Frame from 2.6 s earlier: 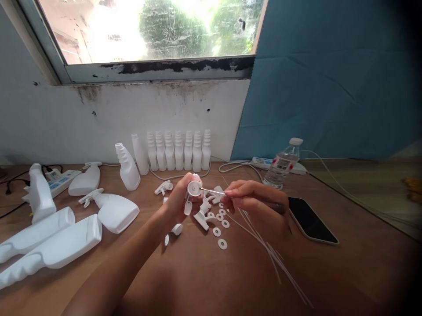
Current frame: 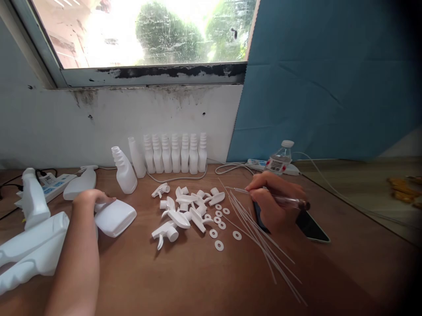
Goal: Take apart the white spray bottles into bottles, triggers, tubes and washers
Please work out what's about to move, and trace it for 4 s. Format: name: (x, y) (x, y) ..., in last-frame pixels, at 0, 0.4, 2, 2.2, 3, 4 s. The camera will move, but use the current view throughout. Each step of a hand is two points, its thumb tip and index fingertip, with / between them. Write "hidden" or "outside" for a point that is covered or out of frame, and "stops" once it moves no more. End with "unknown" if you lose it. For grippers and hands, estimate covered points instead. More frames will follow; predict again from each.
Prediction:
clear-handled screwdriver: (274, 198) (275, 194) hidden (313, 163) (314, 164) (283, 162)
white plastic bottle: (115, 217) (113, 209) (199, 221) (168, 187) (143, 170) (138, 166)
white spray trigger: hidden (95, 156) hidden (352, 130) (292, 138) (268, 143)
thin white dip tube: hidden hidden hidden (267, 145) (263, 195) (238, 188)
left hand: (124, 195)/(105, 199) (120, 175)/(114, 174) (204, 210)/(211, 198) (171, 179)/(175, 173) (146, 173)/(137, 169) (154, 162)/(144, 159)

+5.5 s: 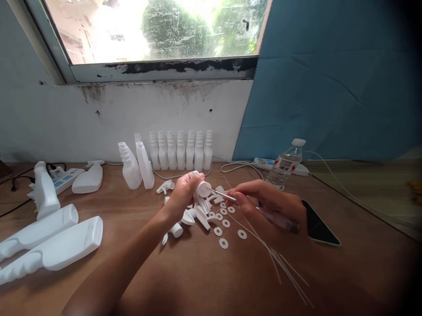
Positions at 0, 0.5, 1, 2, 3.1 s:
clear-handled screwdriver: (258, 209) (260, 212) (262, 216) (260, 195) hidden
left hand: (205, 173)/(201, 187) (206, 175)/(199, 188) (203, 177)/(206, 195) (207, 194)/(200, 192) (145, 202)/(147, 195)
right hand: (237, 196)/(235, 200) (246, 192)/(232, 194) (249, 199)/(237, 208) (246, 189)/(241, 199) (255, 210)/(235, 202)

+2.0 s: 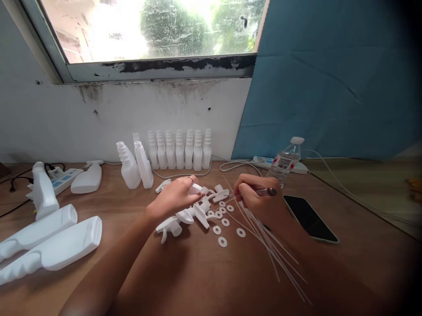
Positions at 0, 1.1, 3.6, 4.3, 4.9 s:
clear-handled screwdriver: (257, 193) hidden hidden hidden (311, 157)
white plastic bottle: (86, 181) (86, 181) (83, 180) (56, 151) (219, 151)
white spray trigger: (94, 163) (94, 163) (90, 164) outside (361, 127)
left hand: (205, 193)/(198, 191) (143, 202)/(145, 194) (84, 177)/(72, 180) (74, 160)/(55, 160) (185, 170)/(198, 147)
right hand: (244, 187)/(239, 198) (254, 208)/(234, 200) (260, 211)/(241, 204) unknown

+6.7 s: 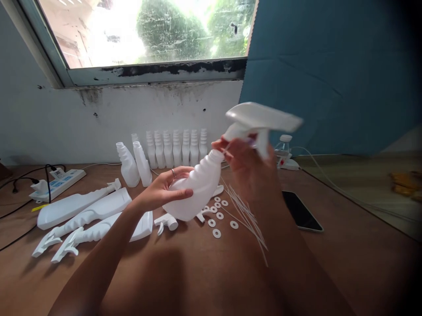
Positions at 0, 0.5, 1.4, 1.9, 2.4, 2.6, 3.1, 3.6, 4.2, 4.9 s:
clear-handled screwdriver: (243, 144) (245, 146) (248, 150) (247, 151) (256, 147) (259, 145) (220, 167) (214, 170) (212, 172) (211, 171)
white plastic bottle: (194, 189) (208, 158) stops
white spray trigger: (260, 123) (242, 128) (221, 133) (178, 136) (170, 154) (170, 158) (180, 162) (180, 161) (174, 158) (173, 157)
thin white dip tube: (225, 150) (232, 165) (242, 189) (246, 193) (239, 186) hidden hidden hidden hidden hidden
left hand: (192, 192)/(198, 171) (213, 156)/(206, 150) (202, 136)/(203, 134) (182, 143)/(170, 135) (178, 140)/(172, 145) (186, 150)/(173, 150) (193, 159)/(181, 156) (192, 154)/(181, 152) (186, 153)/(176, 149) (182, 152)/(172, 148)

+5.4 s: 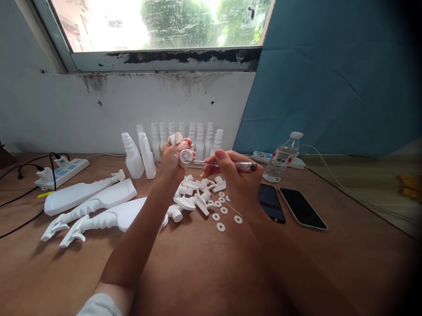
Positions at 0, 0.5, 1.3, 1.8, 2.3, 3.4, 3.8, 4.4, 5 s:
clear-handled screwdriver: (226, 164) (224, 162) (222, 180) (211, 192) hidden (203, 202) (206, 203) (219, 187) (234, 170)
white spray trigger: (182, 150) (179, 149) (181, 151) (181, 153) (179, 151) (181, 152) (181, 153) (185, 149) (213, 168)
left hand: (194, 145)/(183, 141) (192, 143)/(180, 139) (195, 147)/(185, 141) (194, 146)/(182, 147) (188, 143)/(175, 146) (190, 141)/(176, 145) (192, 143)/(179, 147) (194, 147)/(187, 147) (220, 176)/(219, 173)
right hand: (219, 151)/(208, 163) (220, 147)/(207, 160) (199, 170)/(212, 183) (195, 180)/(202, 194) unknown

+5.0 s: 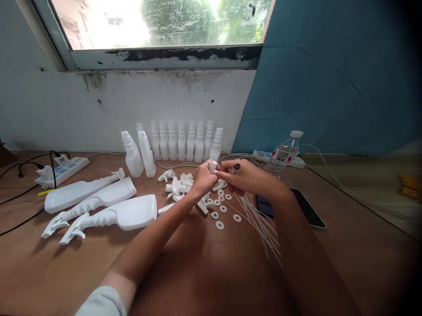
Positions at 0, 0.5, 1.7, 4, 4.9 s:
clear-handled screwdriver: (233, 169) (237, 181) (255, 202) (269, 152) (308, 139)
white spray trigger: (212, 167) (198, 173) hidden hidden hidden
white spray bottle with trigger: (124, 215) (124, 215) (124, 215) (217, 162) (223, 137)
left hand: (219, 174)/(218, 171) (199, 182)/(199, 175) (200, 200)/(199, 187) (222, 187)/(202, 162) (203, 164)/(186, 122)
right hand: (215, 175)/(227, 181) (220, 192)/(232, 196) (245, 193)/(249, 203) (248, 134)/(246, 143) (274, 124)/(296, 125)

